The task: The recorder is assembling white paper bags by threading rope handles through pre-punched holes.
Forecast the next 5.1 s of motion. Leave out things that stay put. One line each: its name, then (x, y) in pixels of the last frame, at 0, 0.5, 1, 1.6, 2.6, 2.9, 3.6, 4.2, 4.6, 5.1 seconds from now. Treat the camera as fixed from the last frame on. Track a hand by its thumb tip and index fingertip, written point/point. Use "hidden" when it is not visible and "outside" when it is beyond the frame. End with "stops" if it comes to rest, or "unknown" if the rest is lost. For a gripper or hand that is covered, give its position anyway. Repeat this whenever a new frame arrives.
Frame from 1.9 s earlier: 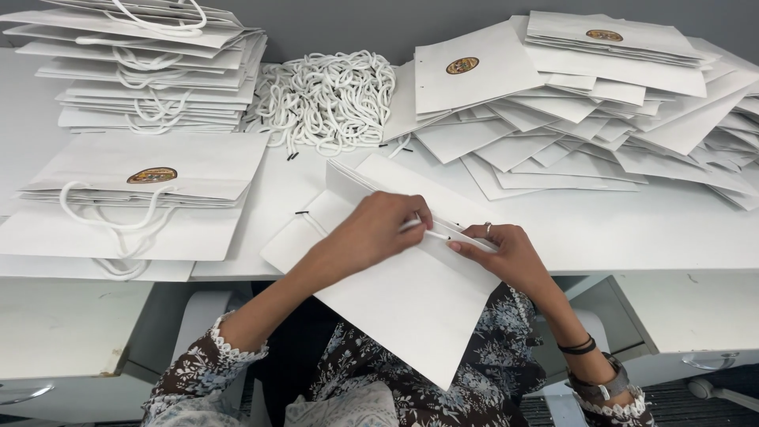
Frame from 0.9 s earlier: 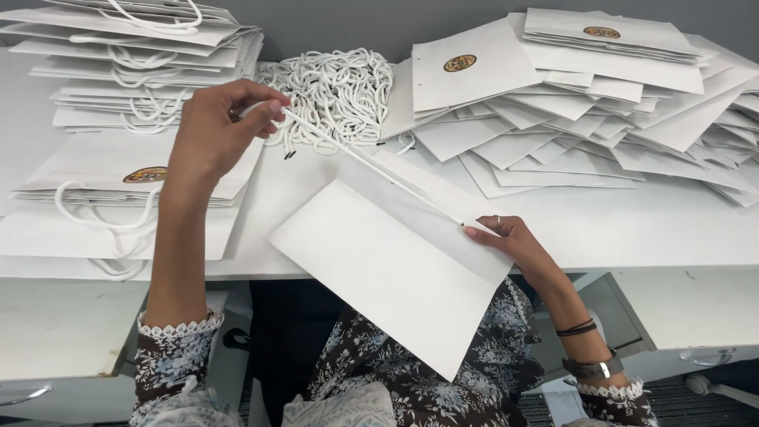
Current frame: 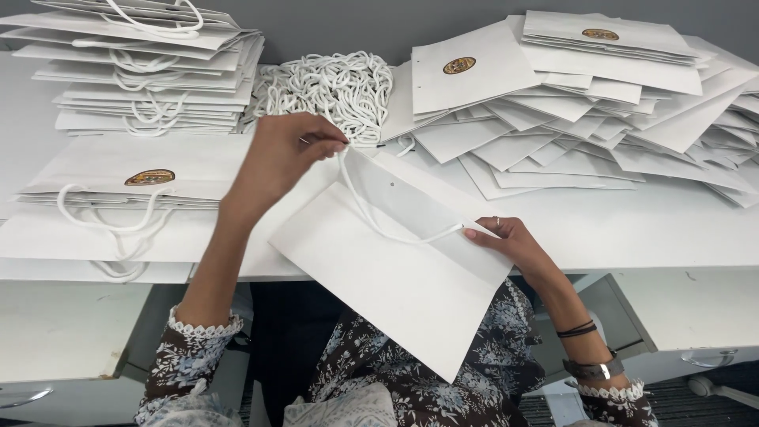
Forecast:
white rope handle: (382, 231) (385, 234) (397, 239) (401, 242) (389, 226) stops
left hand: (339, 143)/(341, 136) (384, 188)/(383, 183) (385, 208)/(385, 204) (377, 232)/(383, 224) (378, 184)/(379, 173) (379, 187)/(383, 180) (386, 194)/(384, 182) (385, 189)/(383, 175) stops

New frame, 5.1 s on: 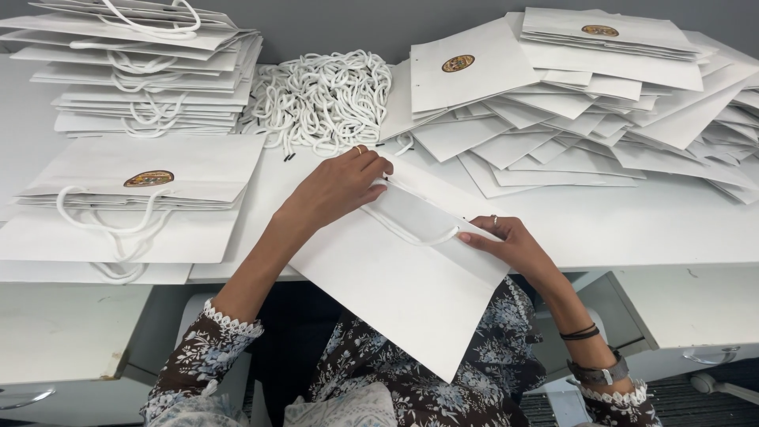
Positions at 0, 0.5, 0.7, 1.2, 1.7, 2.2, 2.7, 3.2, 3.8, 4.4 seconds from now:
white rope handle: (394, 228) (393, 229) (393, 230) (390, 230) (392, 233) (391, 230) (402, 232) (388, 233) (391, 231) (412, 190)
left hand: (383, 191)/(382, 174) (385, 182)/(382, 177) (382, 186)/(382, 182) (380, 190)/(377, 185) (372, 193)/(374, 186) (370, 165)/(367, 161) (382, 199)/(374, 193) (358, 201)/(357, 197) (370, 181)/(373, 169) (398, 189)/(418, 168)
right hand: (462, 240)/(462, 236) (462, 242)/(464, 238) (463, 244)/(464, 237) (462, 243)/(462, 238) (459, 246)/(462, 239) (460, 243)/(463, 238) (463, 240)/(464, 237) (463, 237)/(462, 236) (458, 241)/(462, 238) (423, 277)/(428, 258)

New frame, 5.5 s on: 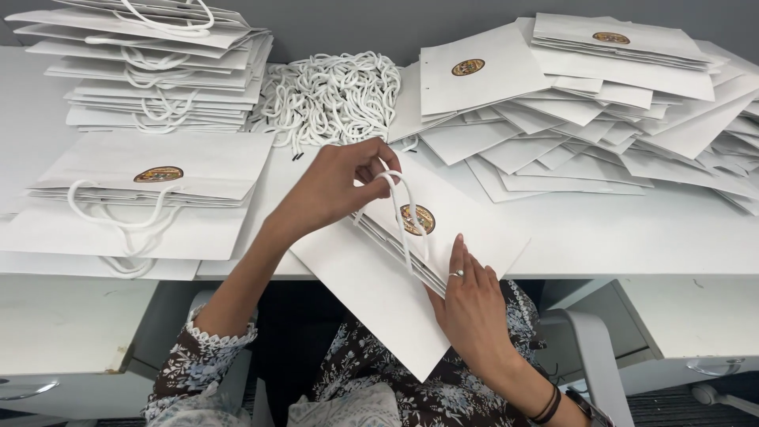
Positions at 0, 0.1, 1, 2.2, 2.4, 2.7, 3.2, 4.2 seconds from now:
white paper bag with logo: (409, 255) (404, 251) (413, 243) (415, 241) (415, 234) (405, 224) (382, 199) (143, 191)
white rope handle: (391, 180) (377, 176) (338, 270) (343, 299) (342, 292) (394, 266) (299, 231) (156, 179)
left hand: (389, 185)/(393, 174) (377, 185)/(381, 174) (325, 277)/(337, 265) (359, 287)/(392, 246) (367, 293)/(398, 240) (395, 301)/(432, 231) (399, 234)/(432, 216) (144, 210)/(158, 168)
right hand: (430, 289)/(465, 241) (443, 290)/(458, 248) (471, 270)/(454, 237) (423, 341)/(431, 268) (454, 321)/(441, 271) (474, 315)/(454, 249) (465, 289)/(464, 242) (408, 278)/(404, 249)

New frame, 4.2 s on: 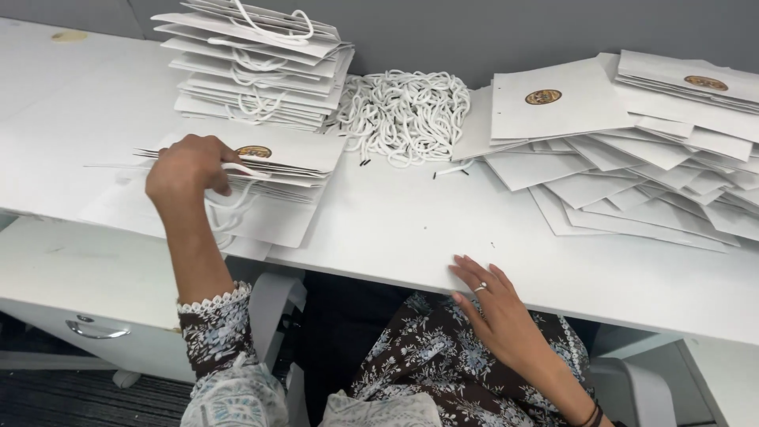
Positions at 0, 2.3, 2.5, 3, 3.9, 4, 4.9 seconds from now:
white paper bag with logo: (225, 180) (216, 184) (212, 182) (200, 179) (221, 173) stops
white rope handle: (243, 172) (193, 220) stops
white paper bag with logo: (548, 104) (548, 104) (548, 104) (548, 104) (548, 104) (569, 98) (663, 127)
left hand: (221, 197)/(237, 161) (326, 189)/(330, 169) (322, 186)/(329, 168) (318, 189)/(333, 163) (520, 167)/(537, 155) (531, 154)/(543, 140) (613, 180)/(652, 169)
right hand: (454, 297)/(452, 268) (468, 287)/(458, 264) (469, 287)/(457, 264) (461, 288)/(452, 264) (473, 289)/(456, 267) stops

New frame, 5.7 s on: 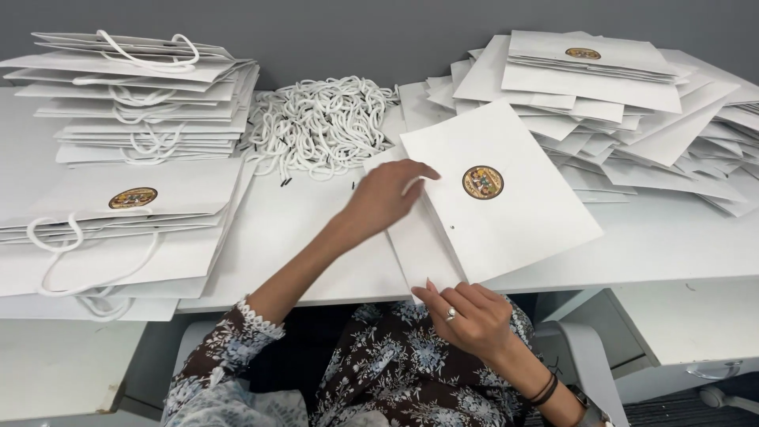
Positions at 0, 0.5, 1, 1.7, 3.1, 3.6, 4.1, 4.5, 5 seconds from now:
white paper bag with logo: (484, 199) (467, 221) (469, 226) (466, 224) (459, 230) (445, 240) (424, 257) (421, 257) (414, 259)
white rope handle: hidden hidden (329, 150) (350, 207) (329, 205) (333, 234) (312, 224) (319, 256) (314, 267)
left hand: (420, 185)/(436, 178) (343, 163)/(344, 141) (323, 152)/(322, 149) (354, 160)/(353, 174) (320, 262)/(328, 252) (318, 244)/(324, 239) (390, 231)/(397, 223) (424, 259)/(431, 249) (427, 259)/(429, 255)
right hand: (430, 294)/(418, 285) (445, 270)/(435, 249) (443, 271)/(434, 249) (441, 270)/(433, 248) (441, 272)/(432, 248) (433, 283)/(421, 258) (423, 295)/(418, 257) (430, 299)/(456, 252) (438, 299)/(452, 257)

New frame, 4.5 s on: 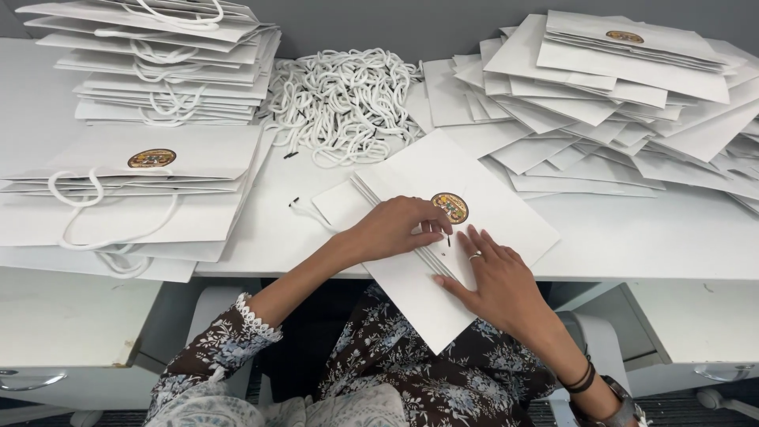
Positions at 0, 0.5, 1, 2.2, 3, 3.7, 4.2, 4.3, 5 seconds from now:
white rope handle: (332, 229) (326, 239) (325, 236) (330, 246) (328, 244) (332, 247) stops
left hand: (438, 238)/(446, 229) (441, 239)/(442, 236) (439, 243)/(442, 240) (450, 248)/(455, 241) (447, 243)/(456, 231) (455, 261)/(456, 249) (453, 253)/(461, 244) (451, 253)/(461, 244) (449, 249)/(446, 243)
right hand: (441, 279)/(470, 234) (449, 279)/(466, 240) (448, 284)/(467, 241) (460, 276)/(463, 251) (464, 261)/(458, 236) (466, 258)/(468, 258) (463, 260)/(468, 257) (463, 262)/(470, 259) (464, 260)/(461, 252)

